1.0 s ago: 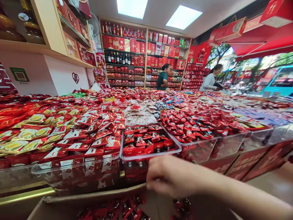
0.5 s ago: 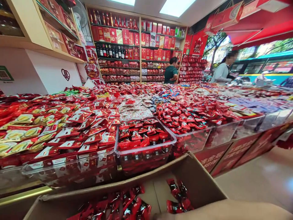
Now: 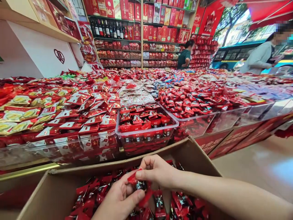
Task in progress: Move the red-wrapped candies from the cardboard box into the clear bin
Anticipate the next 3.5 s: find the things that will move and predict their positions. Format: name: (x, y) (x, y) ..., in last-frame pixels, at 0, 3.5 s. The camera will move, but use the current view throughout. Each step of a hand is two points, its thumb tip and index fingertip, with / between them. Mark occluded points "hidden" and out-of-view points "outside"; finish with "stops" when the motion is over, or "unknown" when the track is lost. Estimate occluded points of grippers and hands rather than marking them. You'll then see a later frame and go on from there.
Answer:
left hand: (148, 188)/(145, 171) (142, 184)/(144, 178)
right hand: (135, 178)/(141, 175) (142, 182)/(140, 180)

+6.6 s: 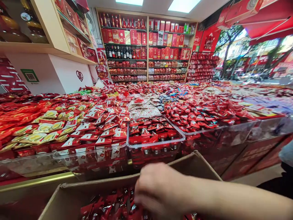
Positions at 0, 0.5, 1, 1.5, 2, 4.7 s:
red-wrapped candy: hidden hidden hidden (140, 192) (139, 199) hidden
right hand: (137, 201)/(140, 196) outside/(153, 219) outside/(147, 217) (144, 188)/(142, 198) (148, 194)/(141, 191) (141, 138)/(138, 140)

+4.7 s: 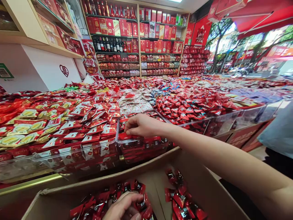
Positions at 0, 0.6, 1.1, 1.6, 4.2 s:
red-wrapped candy: hidden hidden (143, 204) (137, 192) hidden
right hand: (130, 134)/(127, 135) outside/(139, 209) outside/(140, 207) (137, 180)/(139, 180) (144, 217)/(144, 218)

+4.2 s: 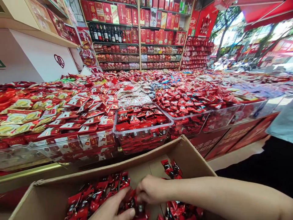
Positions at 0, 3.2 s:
right hand: (140, 202)/(140, 203) (147, 195)/(149, 193)

